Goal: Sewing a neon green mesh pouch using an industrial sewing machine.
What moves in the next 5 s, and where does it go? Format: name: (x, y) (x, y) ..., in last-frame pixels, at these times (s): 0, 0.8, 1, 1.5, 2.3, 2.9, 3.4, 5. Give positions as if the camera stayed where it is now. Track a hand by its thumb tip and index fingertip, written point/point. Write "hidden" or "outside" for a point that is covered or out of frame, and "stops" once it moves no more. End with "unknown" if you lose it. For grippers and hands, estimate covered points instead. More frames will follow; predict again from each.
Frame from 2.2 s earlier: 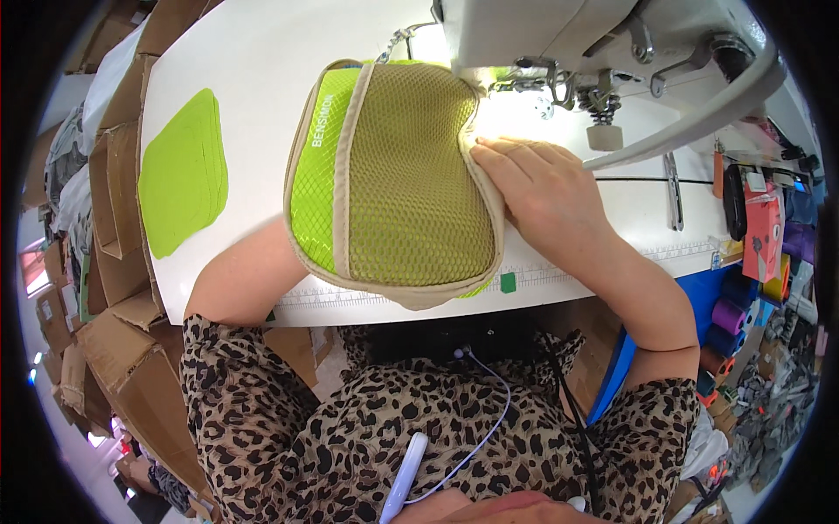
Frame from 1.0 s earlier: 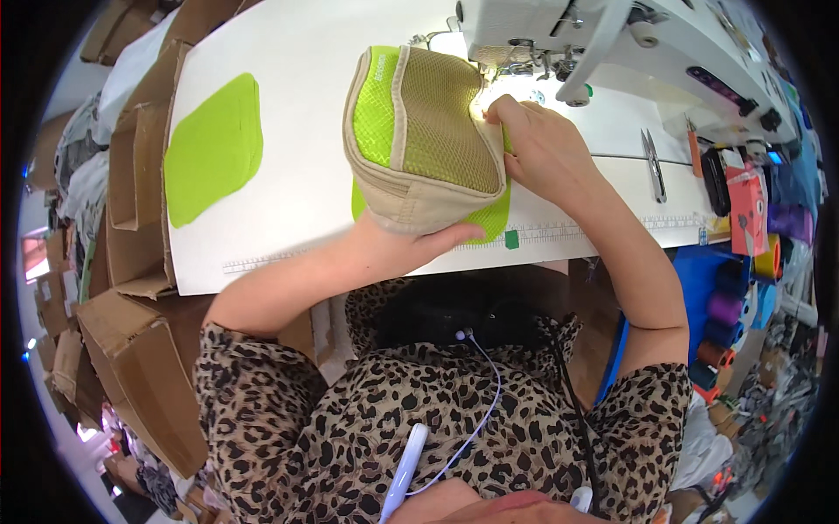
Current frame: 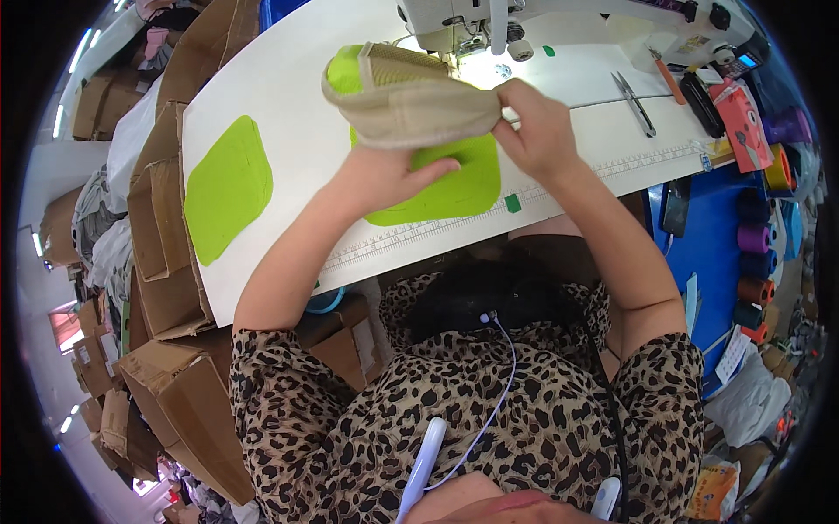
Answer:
neon green and beige mesh pouch: (409, 105) (414, 140) (416, 141) (418, 131) (409, 86) (401, 82) (406, 77) (431, 103)
left hand: (452, 163)/(456, 120) (471, 195)/(470, 149) (467, 195)/(466, 147) (469, 185)/(470, 139) (462, 153)/(458, 151) (454, 133)/(452, 136) (461, 151)/(472, 139) (392, 161)/(414, 156)
right hand: (482, 120)/(490, 106) (496, 189)/(492, 174) (498, 185)/(495, 174) (501, 178)/(495, 160) (482, 143)/(485, 134) (469, 133)/(472, 120) (475, 141)/(476, 132) (501, 130)/(498, 124)

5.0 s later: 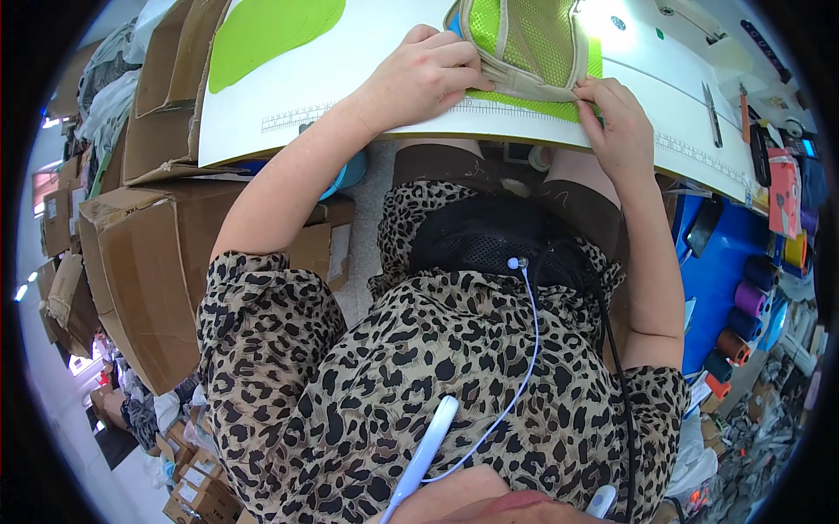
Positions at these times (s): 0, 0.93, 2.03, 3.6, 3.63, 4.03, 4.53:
neon green and beige mesh pouch: (527, 46) (529, 19) (544, 4) (493, 56) stops
left hand: (461, 84)/(489, 87) (545, 117)/(578, 114) (563, 123)/(584, 119) (511, 145)/(524, 85) (506, 145)/(516, 87) (512, 149)/(525, 86) (516, 149)/(540, 77)
right hand: (582, 101)/(582, 94) (594, 102)/(585, 91) (578, 96)/(582, 76) (558, 165)/(562, 150) stops

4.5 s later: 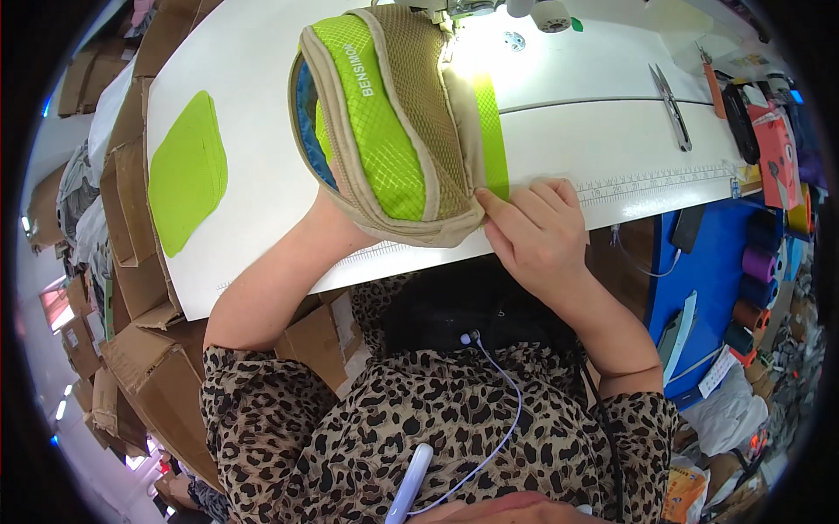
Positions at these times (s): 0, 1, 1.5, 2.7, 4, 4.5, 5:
neon green and beige mesh pouch: (391, 124) (394, 126) (402, 125) (406, 127) (386, 111) (376, 79) (379, 76)
left hand: (446, 211)/(445, 132) (405, 308)/(418, 248) (419, 141)/(417, 117) (433, 118)/(463, 103) (412, 102)/(439, 74) (435, 147)/(460, 112) (438, 146)/(467, 111)
right hand: (489, 216)/(484, 198) (498, 230)/(477, 196) (495, 202)/(492, 187) (503, 198)/(499, 186) (492, 163)/(478, 153) (490, 167)/(482, 153) (494, 164)/(490, 154)

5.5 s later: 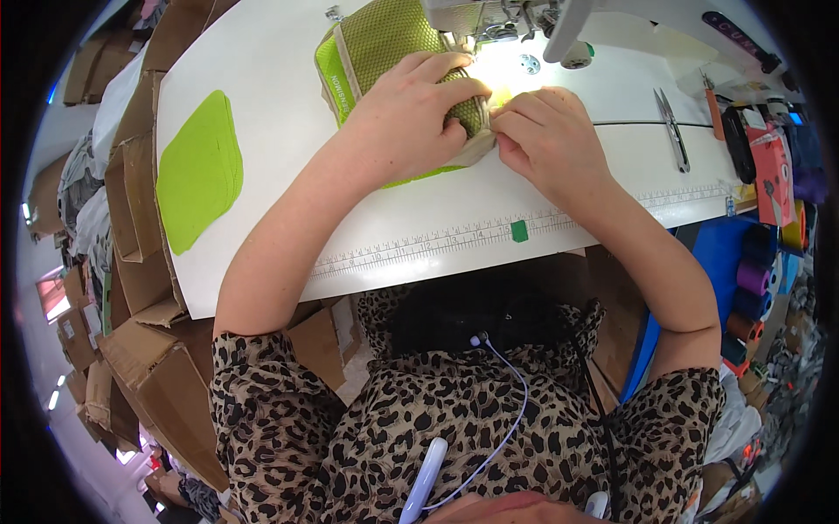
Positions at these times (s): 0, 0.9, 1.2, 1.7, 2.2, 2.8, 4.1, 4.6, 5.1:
neon green and beige mesh pouch: (396, 65) (386, 70) (382, 76) (383, 75) (369, 65) (371, 56) (365, 50) (365, 34) (365, 21)
left hand: (445, 116)/(481, 87) (459, 156)/(479, 142) (452, 157)/(471, 141) (464, 159)/(483, 141) (454, 133)/(467, 123) (452, 111)/(465, 104) (454, 113)/(466, 99) (425, 105)/(431, 88) (442, 78)/(438, 68)
right hand: (501, 143)/(503, 131) (513, 158)/(509, 149) (511, 164)/(503, 154) (515, 171)/(509, 155) (512, 147)/(498, 133) (517, 123)/(502, 116) (522, 111)/(502, 97) (510, 109)/(495, 93) (483, 89)/(467, 75)

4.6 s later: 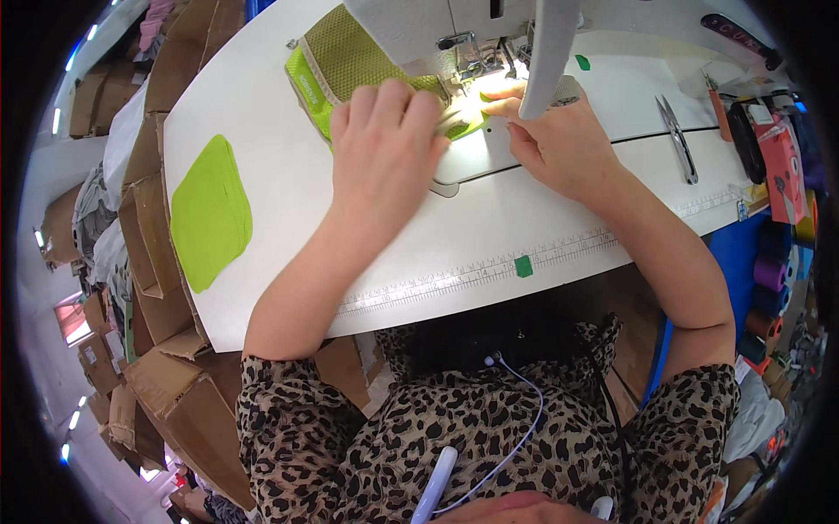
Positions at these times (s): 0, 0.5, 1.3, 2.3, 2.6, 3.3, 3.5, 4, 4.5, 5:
neon green and beige mesh pouch: (361, 68) (359, 56) (362, 49) (355, 57) (355, 52) (370, 93) (368, 118) (453, 112) (407, 87) (363, 97)
left hand: (427, 135)/(431, 119) (441, 108)/(436, 99) (434, 114)/(442, 110) (454, 112)/(465, 104) (429, 103)/(446, 90) (454, 144)/(474, 136) (483, 135)/(475, 112) (460, 108)/(421, 93) (451, 91)/(436, 61) (452, 158)/(442, 102)
right hand: (512, 130)/(495, 116) (484, 112)/(466, 101) (471, 116)/(465, 95) (476, 109)/(474, 92) (473, 106)/(474, 88) (500, 89)/(494, 73) (508, 79)/(514, 70) (516, 77)/(517, 65) (502, 120)/(488, 100) (485, 175)/(474, 157)

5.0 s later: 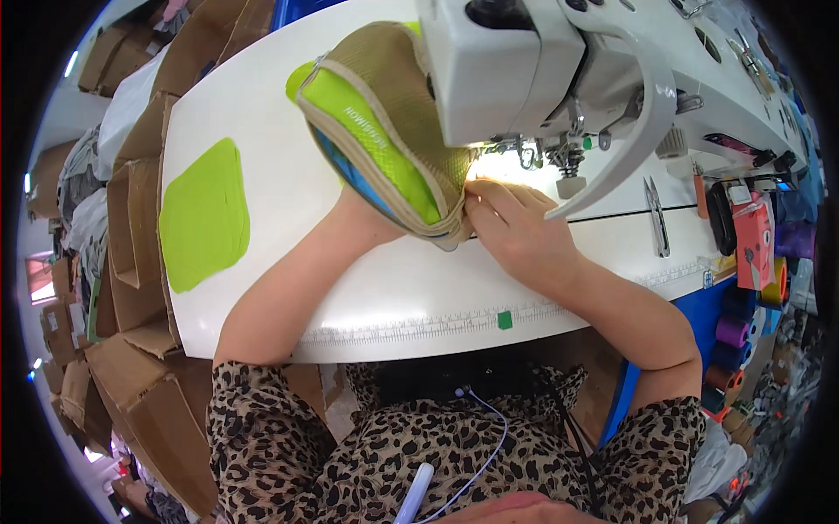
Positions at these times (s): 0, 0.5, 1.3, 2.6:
neon green and beige mesh pouch: (383, 131) (379, 136) (394, 153) (395, 154)
left hand: (450, 201)/(452, 149) (453, 220)/(459, 165) (448, 208)/(460, 159) (442, 202)/(453, 165)

